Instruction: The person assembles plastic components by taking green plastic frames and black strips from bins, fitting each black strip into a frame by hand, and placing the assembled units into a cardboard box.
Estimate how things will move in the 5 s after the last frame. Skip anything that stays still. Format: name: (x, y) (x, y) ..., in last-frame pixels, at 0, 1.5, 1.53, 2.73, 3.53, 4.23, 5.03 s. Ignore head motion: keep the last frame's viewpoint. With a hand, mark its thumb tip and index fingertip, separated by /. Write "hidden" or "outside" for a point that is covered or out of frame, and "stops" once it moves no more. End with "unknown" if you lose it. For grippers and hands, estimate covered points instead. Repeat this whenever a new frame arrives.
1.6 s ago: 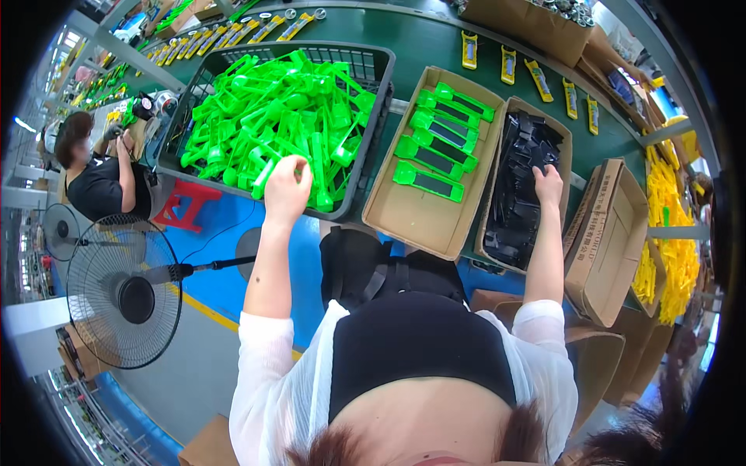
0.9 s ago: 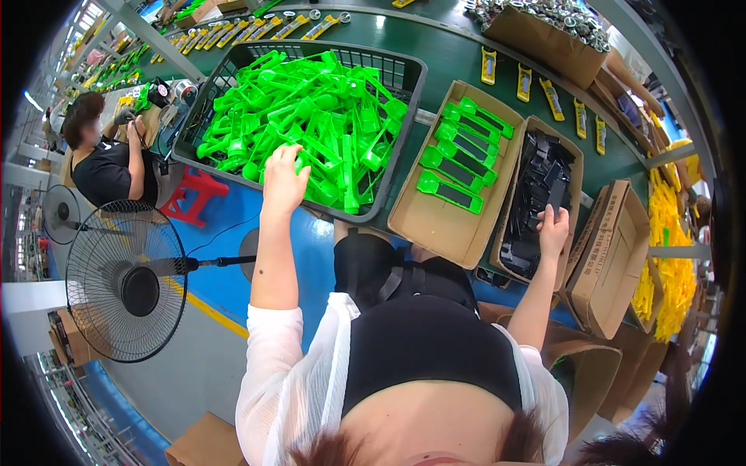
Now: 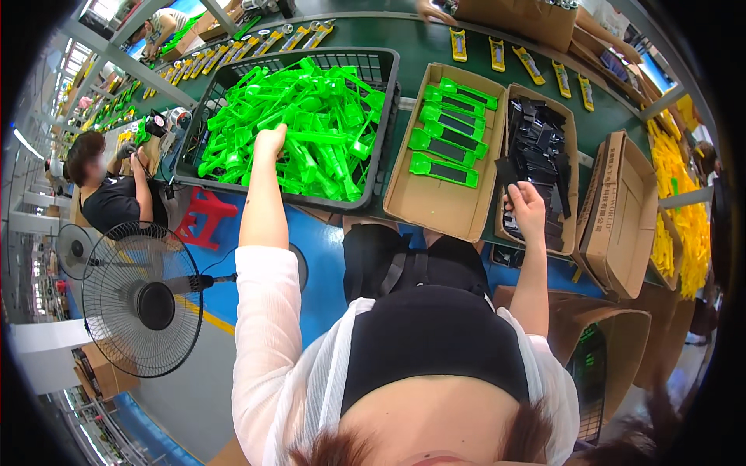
green plastic frame: (310, 137) (439, 212) (439, 211) (447, 218) (452, 218) (449, 204) (444, 196)
black strip: (508, 176) (451, 213) (451, 212) (454, 217) (463, 220) (453, 204) (449, 196)
left hand: (284, 128)/(280, 143) (418, 207)/(424, 205) (418, 206)/(424, 204) (428, 214)/(434, 211) (460, 216)/(446, 215) (452, 205)/(438, 201) (433, 250)/(436, 239)
right hand: (511, 187)/(508, 190) (468, 213)/(469, 221) (468, 213)/(469, 221) (469, 213)/(489, 212) (456, 229)/(481, 210) (481, 245)/(479, 243) (541, 203)/(547, 204)

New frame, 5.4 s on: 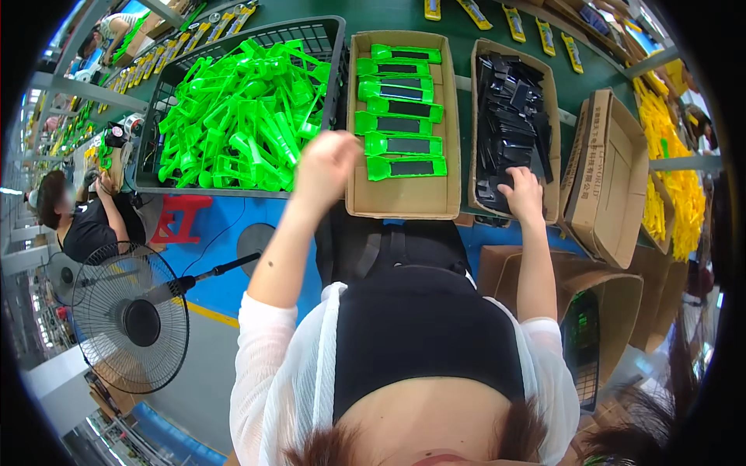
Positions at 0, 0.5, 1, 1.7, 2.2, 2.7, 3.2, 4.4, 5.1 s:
green plastic frame: hidden hidden hidden hidden (284, 68) (394, 128) (409, 132) (400, 182) (411, 189)
black strip: hidden hidden (494, 162) (477, 173) (464, 157) (432, 172) (426, 171) (416, 181) (412, 189)
left hand: (356, 156)/(354, 148) (270, 118)/(269, 99) (262, 116)/(268, 92) (278, 89)/(281, 80) (284, 95)/(290, 92) (394, 168)/(409, 157) (380, 164)/(385, 154) (376, 179)/(379, 177) (388, 194)/(387, 187)
right hand: (502, 189)/(508, 172) (504, 192)/(509, 176) (494, 157)/(494, 153) (480, 167)/(473, 172) (473, 156)/(468, 150) (440, 177)/(440, 176) (446, 175)/(449, 187) (436, 179)/(449, 197) (432, 179)/(447, 180)

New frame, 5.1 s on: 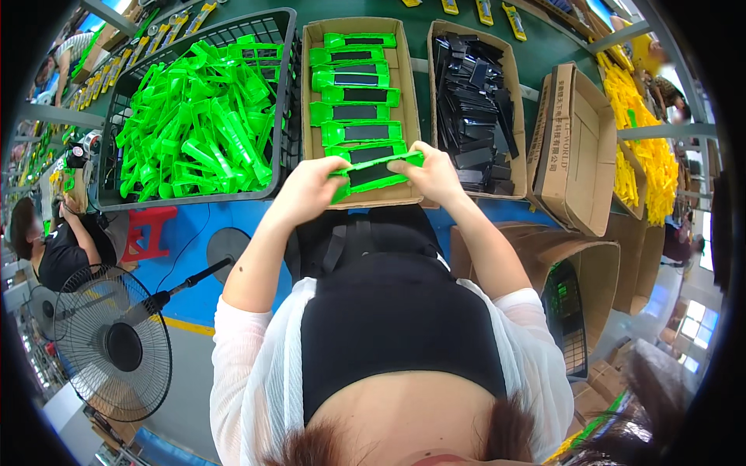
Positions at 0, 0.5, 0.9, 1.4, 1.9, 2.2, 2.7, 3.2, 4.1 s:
green plastic frame: (373, 175) (379, 181) (380, 199) (362, 167) (367, 184) (370, 180) (375, 180) (370, 178) (361, 187)
black strip: (374, 175) (383, 180) (383, 198) (446, 143) (382, 183) (378, 178) (378, 178) (378, 178) (364, 187)
left hand: (349, 182)/(348, 176) (359, 181)/(359, 176) (362, 195)/(358, 193) (335, 176)/(336, 163) (349, 182)/(352, 179) (346, 179)/(350, 175) (355, 183)/(349, 175) (376, 177)/(371, 166) unknown
right hand: (394, 162)/(409, 162) (411, 161)/(399, 166) (401, 175)/(387, 187) (451, 150)/(453, 153) (395, 176)/(405, 179) (391, 171)/(417, 157) (393, 174)/(404, 172) (379, 188)/(399, 164) (503, 130)/(508, 128)

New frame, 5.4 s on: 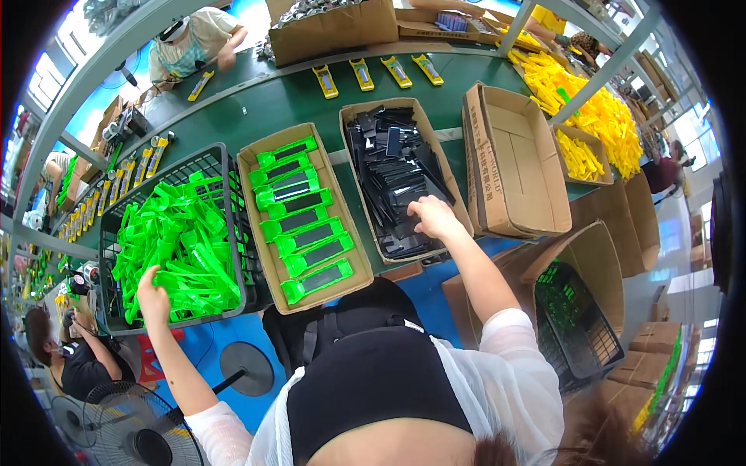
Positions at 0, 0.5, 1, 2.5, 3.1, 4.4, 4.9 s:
green plastic frame: hidden (238, 230) (277, 208) (312, 270) (327, 272) (314, 246) (314, 246)
black strip: hidden (398, 213) (337, 228) (317, 268) (333, 272) (318, 245) (318, 245)
left hand: (152, 288)/(150, 266) (230, 270)/(246, 261) (285, 249)/(300, 233) (295, 280)/(299, 276) (328, 278)/(316, 280) (226, 278)/(234, 265) (141, 256)/(134, 254)
right hand: (420, 231)/(414, 214) (384, 219)/(389, 215) (333, 249)/(339, 247) (333, 256)/(357, 238) (340, 266)/(351, 255) (424, 200)/(427, 198) (431, 193)/(435, 190)

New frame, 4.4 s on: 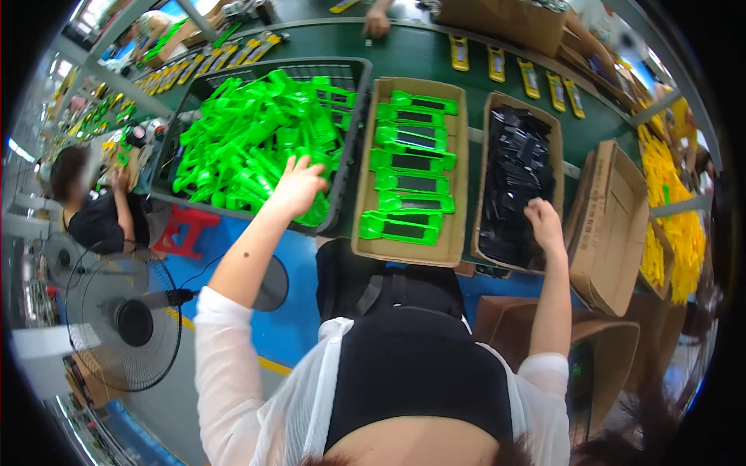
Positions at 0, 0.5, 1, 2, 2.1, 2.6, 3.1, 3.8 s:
green plastic frame: hidden (245, 118) (444, 187) (409, 235) (408, 234) (414, 235) (417, 232) (405, 234)
black strip: hidden (524, 220) (463, 218) (427, 236) (425, 233) (418, 234) (419, 232) hidden
left hand: (306, 192)/(319, 183) (227, 132)/(220, 127) (422, 212)/(430, 209) (393, 231)/(399, 229) (394, 228)/(400, 226) (394, 234)/(396, 228) (402, 232)/(392, 228) (412, 236)/(412, 236)
right hand: (524, 213)/(527, 213) (535, 210)/(538, 210) (460, 223)/(465, 214) (440, 237)/(446, 240) (435, 232)/(444, 235) (435, 232)/(454, 235) (435, 229)/(455, 232) (452, 238)/(459, 243)

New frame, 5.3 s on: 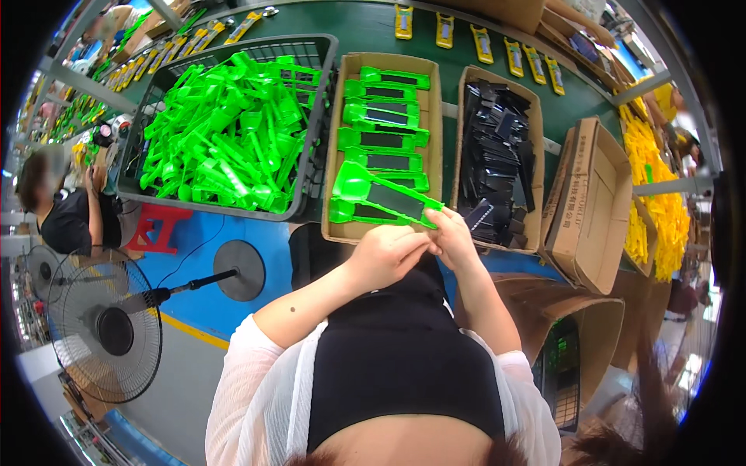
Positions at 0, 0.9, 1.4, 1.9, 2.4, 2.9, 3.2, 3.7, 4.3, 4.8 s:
green plastic frame: (388, 196) (369, 218) (374, 215) (387, 218) (371, 210) (358, 201) stops
black strip: (395, 200) hidden hidden hidden (370, 207) (367, 206) (367, 206) (367, 206) hidden hidden
green plastic frame: hidden hidden hidden hidden hidden hidden hidden (206, 110) (417, 171) (404, 175)
black strip: hidden hidden hidden hidden hidden (500, 194) (484, 193) (433, 197) (416, 211) (417, 202)
left hand: (422, 250)/(427, 242) (382, 215)/(381, 211) (382, 213)/(386, 203) (393, 217)/(396, 208) (375, 252)/(373, 242) (359, 231)/(358, 222) (267, 153)/(273, 148) (195, 133)/(193, 131) (381, 206)/(391, 189) (369, 211)/(378, 192)
right hand: (428, 209)/(419, 210) (418, 223)/(425, 220) (419, 215)/(426, 220) (428, 222)/(430, 228) (480, 219)/(476, 202) (495, 200)/(495, 192) (488, 205)/(491, 201) (441, 209)/(447, 211) (414, 217)/(416, 219) (423, 208)/(420, 213)

